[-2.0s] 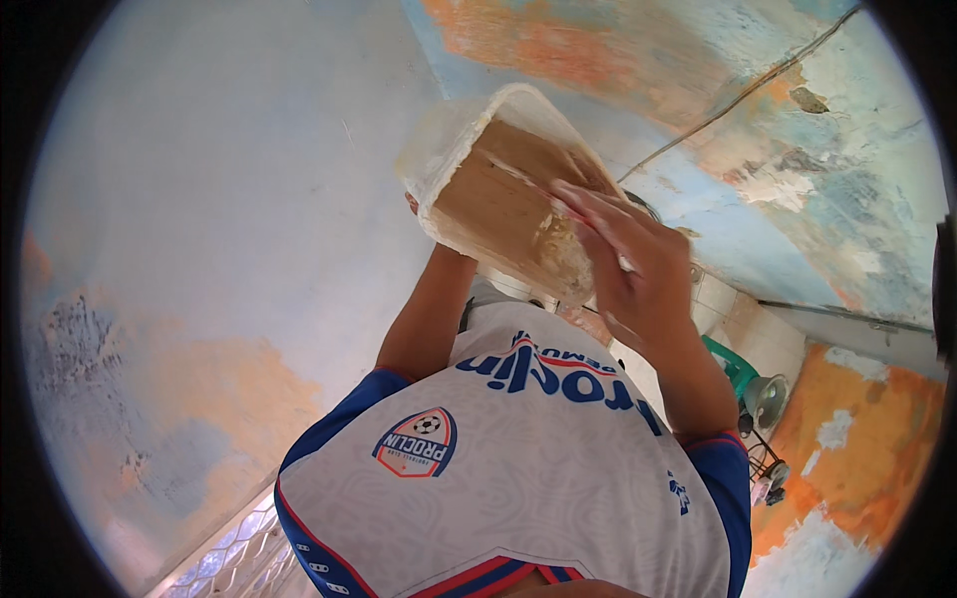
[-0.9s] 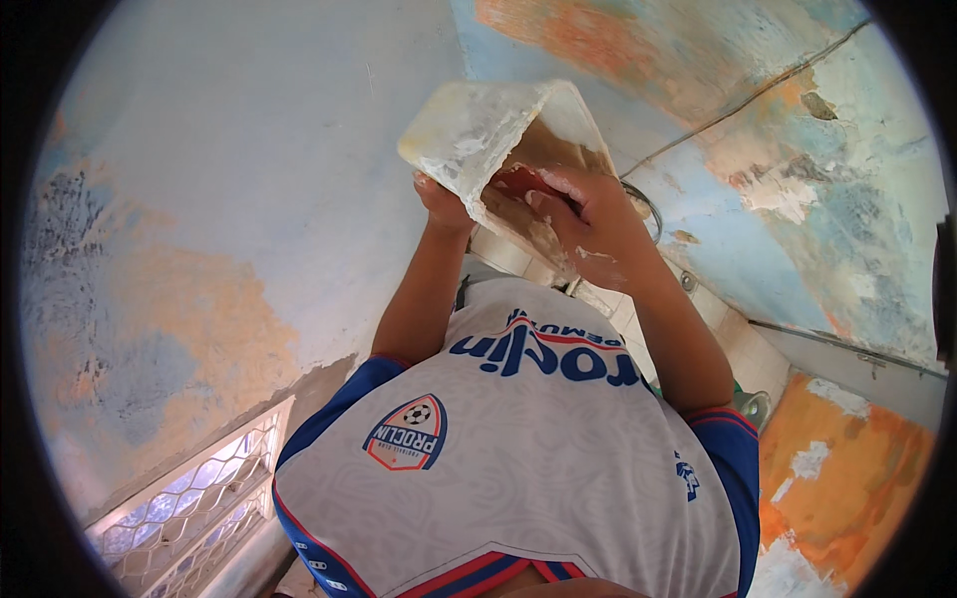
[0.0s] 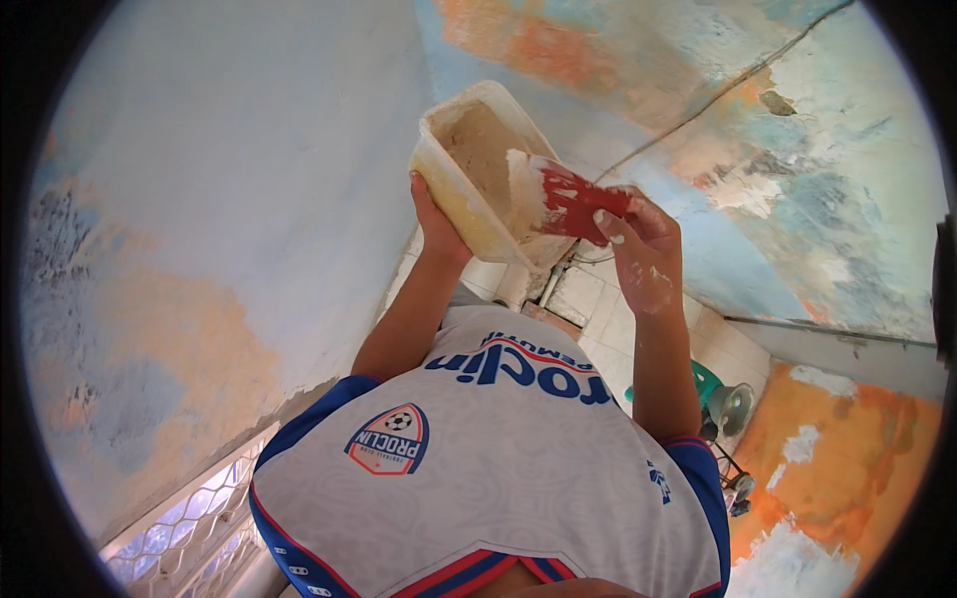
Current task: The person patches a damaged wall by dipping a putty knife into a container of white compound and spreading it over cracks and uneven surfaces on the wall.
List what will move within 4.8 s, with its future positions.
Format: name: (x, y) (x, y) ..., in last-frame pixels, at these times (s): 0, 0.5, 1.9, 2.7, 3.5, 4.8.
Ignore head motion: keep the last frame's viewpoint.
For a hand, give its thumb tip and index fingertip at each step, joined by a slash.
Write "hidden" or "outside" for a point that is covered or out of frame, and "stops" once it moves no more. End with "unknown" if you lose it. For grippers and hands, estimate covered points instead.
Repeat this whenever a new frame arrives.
white plastic tub of compound: (481, 172) (501, 178) (365, 187) (373, 197) (372, 190) (364, 182)
red putty knife: (561, 199) (576, 245) (480, 55) (510, 72) (466, 41) (503, 44)
left hand: (408, 171)/(458, 141) (420, 173)/(464, 149) (300, 187)/(334, 166) (308, 194)/(343, 179) (309, 185)/(346, 172) (299, 181)/(333, 166)
right hand: (601, 221)/(598, 200) (621, 282)/(611, 246) (486, 62)/(496, 58) (512, 78)/(521, 79) (476, 51)/(482, 54) (505, 50)/(513, 52)

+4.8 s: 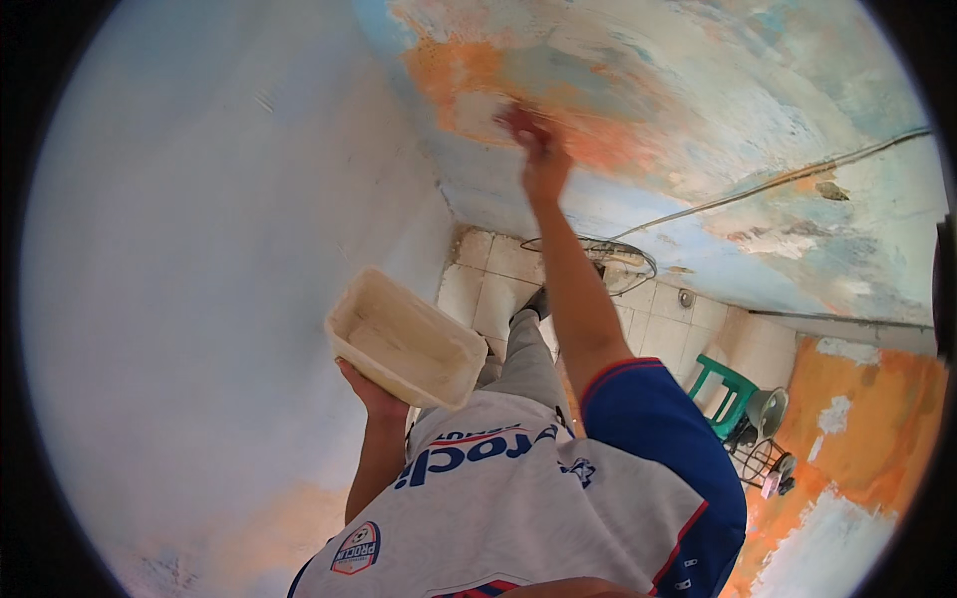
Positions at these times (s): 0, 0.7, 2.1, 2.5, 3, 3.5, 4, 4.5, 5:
white plastic tub of compound: (405, 339) hidden (425, 328) (418, 329) (415, 328) (416, 334) (424, 333) (408, 354) (407, 346)
red putty knife: (522, 123) (592, 157) (649, 193) (563, 159) (547, 158) (535, 184) (625, 208) (525, 149) (469, 141)
right hand: (526, 132)/(535, 130) (601, 163)/(601, 156) (653, 201)/(654, 206) (569, 169)/(576, 171) (554, 169)/(566, 170) (542, 197)/(550, 203) (623, 221)/(624, 224) (533, 156)/(538, 157) (481, 153)/(492, 152)

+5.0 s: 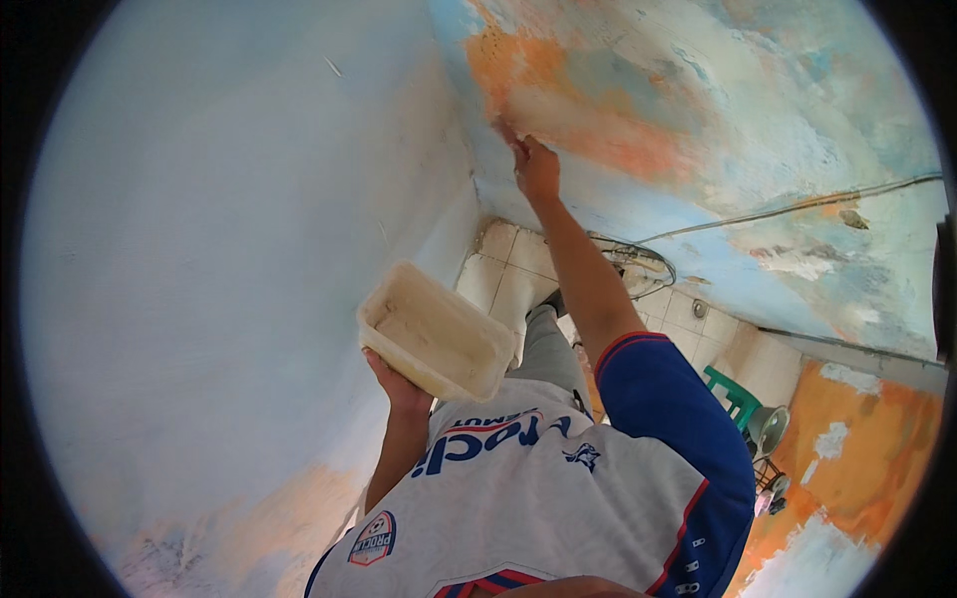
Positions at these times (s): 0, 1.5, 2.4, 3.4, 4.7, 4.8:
white plastic tub of compound: (435, 332) (589, 348) (606, 416) (567, 371) (435, 294) (438, 290)
red putty knife: (507, 133) (738, 459) (653, 500) (677, 400) (604, 120) (604, 131)
left hand: (363, 349)/(392, 315) (498, 344)/(553, 290) (525, 457)/(574, 382) (502, 395)/(532, 342) (368, 300)/(400, 273) (371, 296)/(404, 269)
right hand: (518, 147)/(528, 146) (741, 475)/(765, 465) (650, 504)/(645, 496) (704, 414)/(701, 383) (574, 141)/(588, 114) (579, 164)/(594, 137)

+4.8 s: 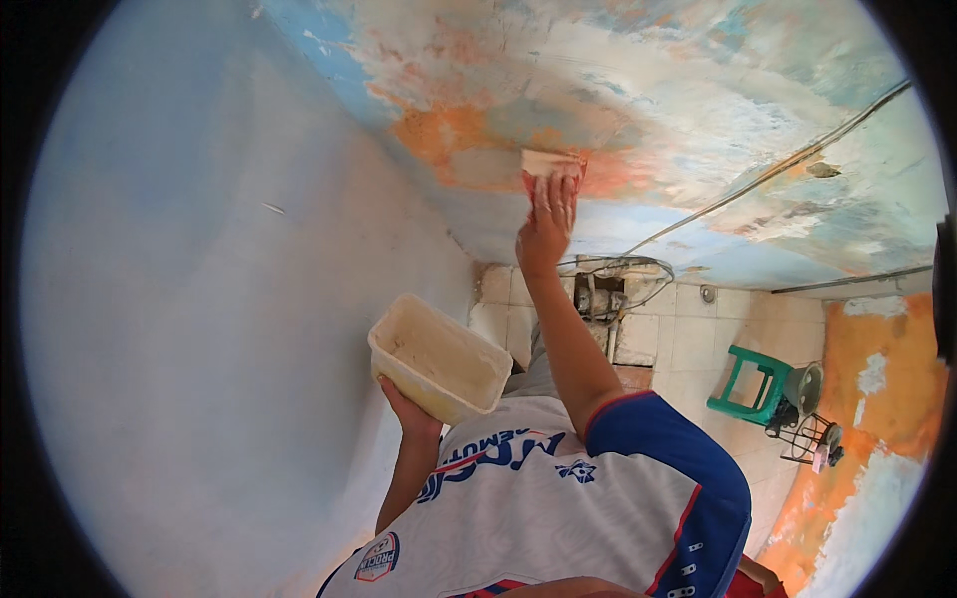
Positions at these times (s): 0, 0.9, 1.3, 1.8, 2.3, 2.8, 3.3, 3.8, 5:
white plastic tub of compound: (438, 359) (457, 341) (480, 331) (543, 360) (623, 385) (621, 390) (651, 423) (617, 408) (525, 321)
red putty knife: (553, 170) (627, 279) (542, 353) (611, 391) (687, 417) (679, 432) (679, 445) (674, 456) (592, 330)
left hand: (378, 378)/(403, 346) (392, 351)/(422, 325) (416, 339)/(457, 308) (467, 375)/(511, 316) (551, 414)/(588, 344) (570, 401)/(592, 351) (625, 424)/(649, 384) (563, 438)/(593, 373) (482, 311)/(472, 267)
right hand: (539, 209)/(545, 180) (647, 299)/(649, 279) (573, 374)/(548, 368) (639, 417)/(628, 408) (694, 436)/(699, 407) (689, 447)/(698, 419) (678, 465)/(690, 432) (688, 457)/(681, 433) (607, 336)/(600, 300)

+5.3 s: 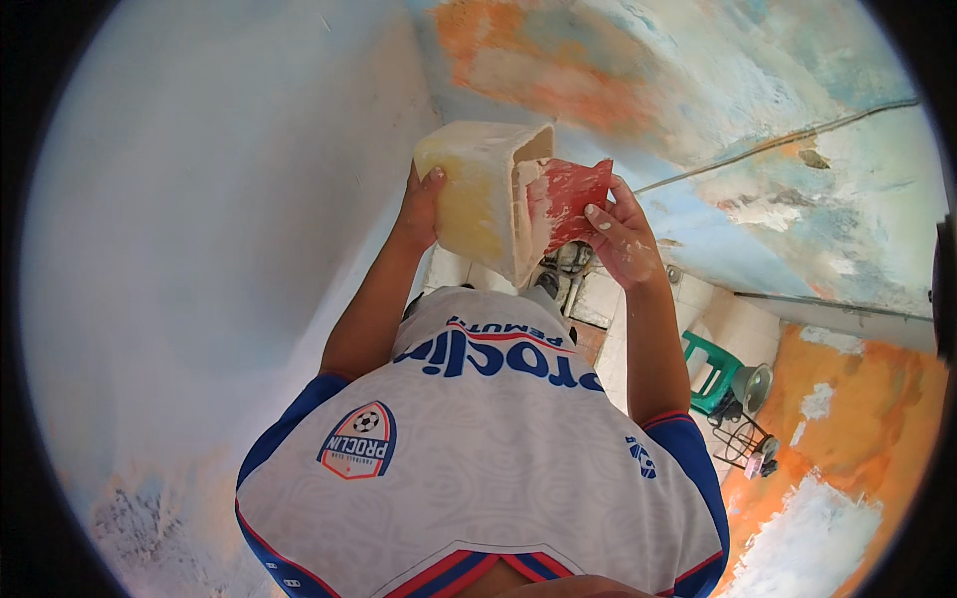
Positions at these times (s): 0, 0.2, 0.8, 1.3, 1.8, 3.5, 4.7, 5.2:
white plastic tub of compound: (483, 194) (475, 188) (467, 183) (423, 223) (429, 224) hidden (427, 213) (439, 146)
red putty knife: (564, 202) (571, 178) (611, 128) (609, 62) (645, 85) (536, 59) (550, 125) (489, 202)
left hand: (441, 169)/(447, 148) (422, 160)/(446, 151) (395, 169)/(432, 158) (354, 216)/(386, 199) (357, 219)/(393, 201) unknown
right hand: (589, 205)/(587, 174) (590, 192)/(589, 154) (617, 141)/(620, 121) (570, 72)/(596, 52) (612, 101)/(639, 82) (521, 82)/(528, 50) (575, 137)/(570, 113) (500, 221)/(484, 191)

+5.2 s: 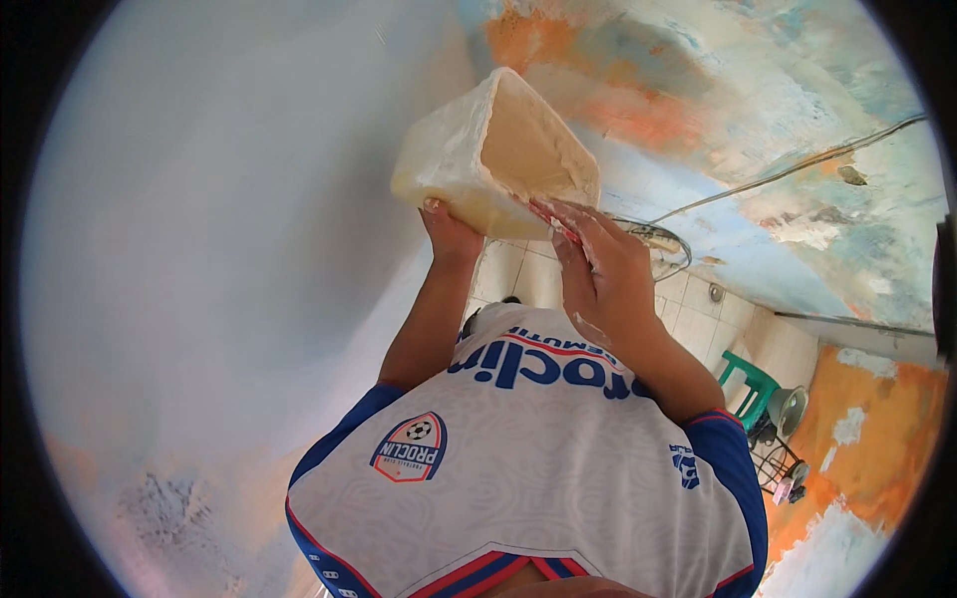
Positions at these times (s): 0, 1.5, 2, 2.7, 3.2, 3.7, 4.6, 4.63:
white plastic tub of compound: (496, 160) (626, 260) (635, 250) (631, 267) (651, 287) (622, 255) (668, 260) (671, 264)
red putty knife: (550, 218) (713, 333) (718, 316) (734, 298) (750, 306) (747, 342) (723, 337) (723, 335)
left hand: (424, 198)/(441, 153) (565, 271)/(583, 216) (580, 259)/(589, 214) (588, 247)/(614, 222) (600, 276)/(630, 226) (546, 280)/(571, 195) (633, 301)/(603, 191) (638, 303)/(606, 192)
right hand: (561, 237)/(546, 207) (738, 319)/(729, 287) (741, 306)/(728, 264) (766, 287)/(748, 247) (782, 296)/(768, 258) (768, 321)/(760, 296) (738, 319)/(715, 299) (737, 318)/(715, 299)

